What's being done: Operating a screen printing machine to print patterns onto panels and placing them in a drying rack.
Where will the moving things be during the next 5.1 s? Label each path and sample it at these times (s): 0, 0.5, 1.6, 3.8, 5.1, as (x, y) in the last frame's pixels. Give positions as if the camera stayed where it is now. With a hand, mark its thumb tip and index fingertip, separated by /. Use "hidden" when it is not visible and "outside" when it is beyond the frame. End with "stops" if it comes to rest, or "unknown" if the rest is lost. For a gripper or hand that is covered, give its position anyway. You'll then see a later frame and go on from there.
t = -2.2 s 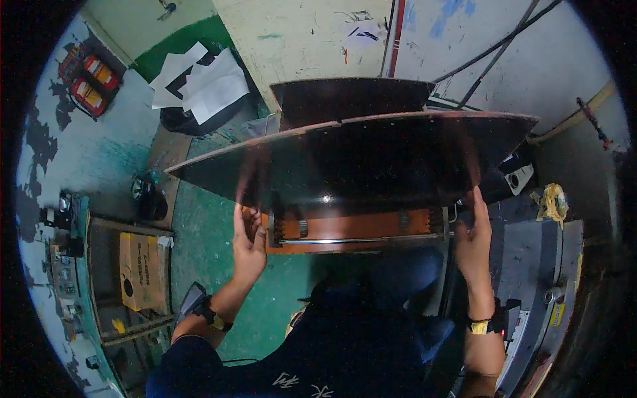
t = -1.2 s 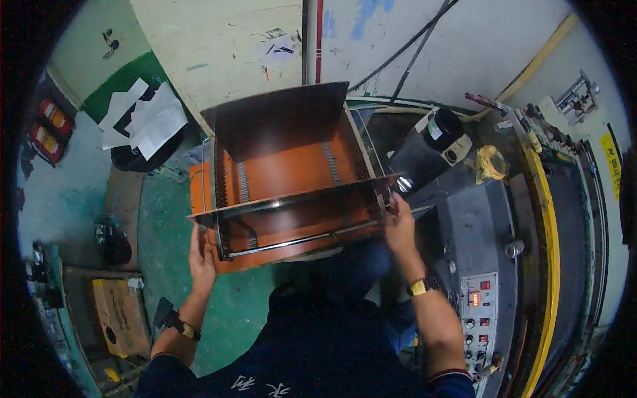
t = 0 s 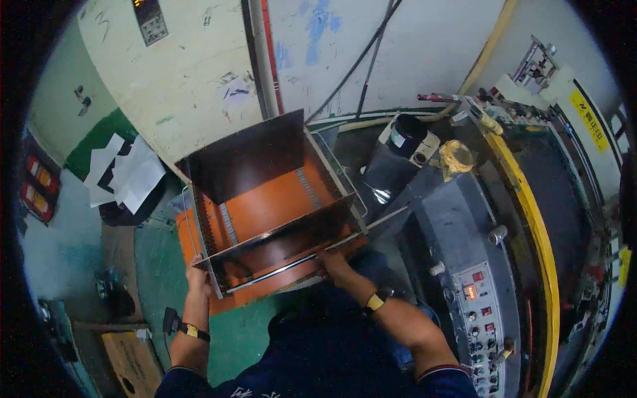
slotted metal drying rack: (271, 217) (276, 212) hidden hidden (358, 237)
left hand: (198, 253)/(204, 253) (197, 247)/(202, 248) (541, 126)/(538, 122) (548, 165)/(548, 159) (580, 220)/(580, 216)
right hand: (316, 252)/(315, 256) (310, 253)/(318, 255) (493, 384)/(494, 382) (567, 359)/(564, 363) (548, 378)/(557, 373)

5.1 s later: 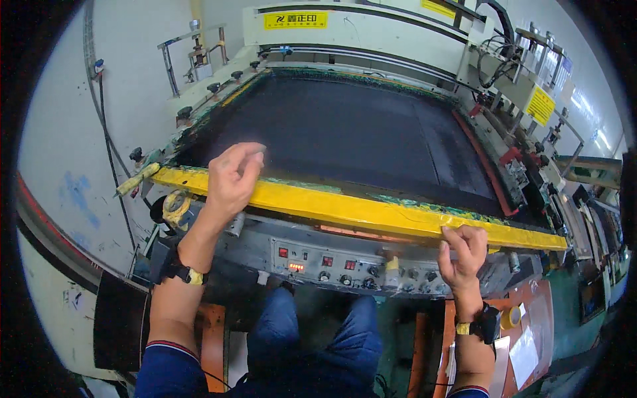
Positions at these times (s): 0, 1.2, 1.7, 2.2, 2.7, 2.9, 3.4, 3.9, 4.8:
patterned panel with one black side: hidden (359, 158) (348, 158) (349, 145) (345, 189) (345, 220) (343, 188) (356, 154) (355, 158)
left hand: (256, 154)/(259, 147) (268, 144)/(270, 143) (277, 152)/(280, 147) (279, 139)/(280, 134) (244, 189)/(251, 181) (230, 221)/(236, 197) (207, 160)/(228, 155) (287, 151)/(291, 134) (297, 156)/(301, 135)
right hand: (446, 243)/(448, 231) (444, 187)/(444, 185) (424, 175)/(423, 175) (426, 154)/(427, 156) (467, 197)/(443, 179) (454, 261)/(460, 229) (482, 227)/(475, 200) (433, 151)/(433, 149) (421, 165)/(424, 163)

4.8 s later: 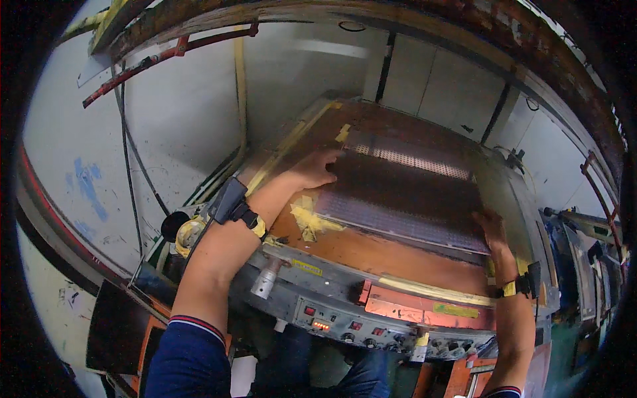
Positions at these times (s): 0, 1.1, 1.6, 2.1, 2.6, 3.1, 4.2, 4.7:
patterned panel with one black side: (403, 194) (400, 192) (402, 192) (399, 194) (422, 187) (422, 187) hidden hidden
copper patterned panel: hidden hidden hidden hidden hidden outside outside (468, 369)
left hand: (333, 179)/(343, 152) (313, 218)/(316, 191) (321, 218)/(321, 194) (318, 218)/(317, 195) (284, 196)/(292, 177) (313, 386)/(325, 366) outside/(469, 390) (376, 381)/(369, 385)
right hand: (475, 214)/(476, 211) (474, 221)/(477, 218) (475, 223)/(479, 216) (471, 222)/(478, 214) (475, 268)/(489, 244) outside unknown

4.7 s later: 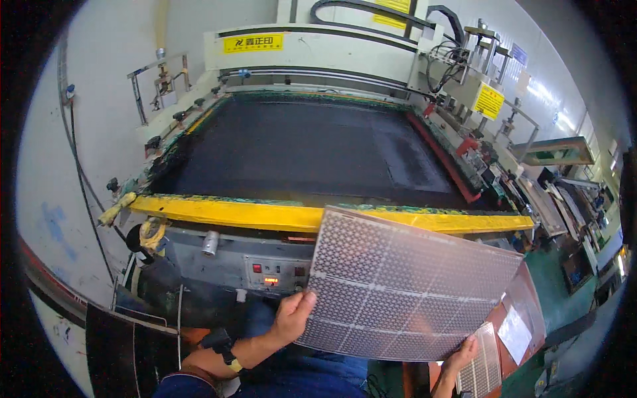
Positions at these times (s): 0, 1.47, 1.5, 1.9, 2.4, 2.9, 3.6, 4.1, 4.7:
copper patterned panel: (403, 289) (391, 306) (391, 302) (350, 288) (315, 309) (303, 312) (312, 308) stops
left hand: (313, 296)/(314, 304) (208, 293)/(205, 266) (202, 287)/(198, 261) (230, 307)/(250, 299) (219, 310)/(232, 317) (204, 312)/(209, 303) (206, 305)/(213, 295) (220, 313)/(220, 310) (217, 310)/(231, 318)
right hand: (472, 337)/(463, 341) (488, 316)/(494, 316) (496, 315)/(499, 315) (457, 310)/(448, 313) (397, 328)/(400, 321) (385, 322)/(390, 313) stops

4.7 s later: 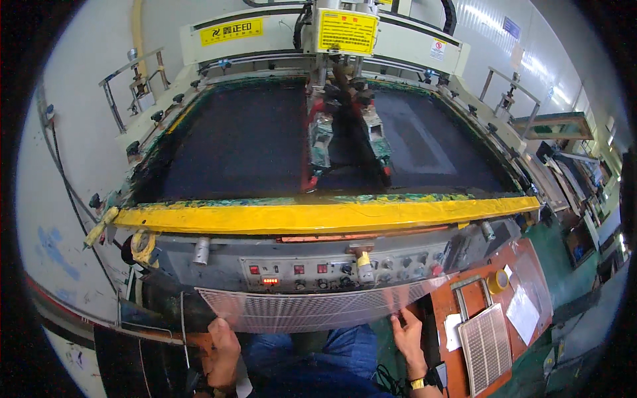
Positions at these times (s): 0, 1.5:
left hand: (217, 319)/(233, 325) (216, 303)/(227, 291)

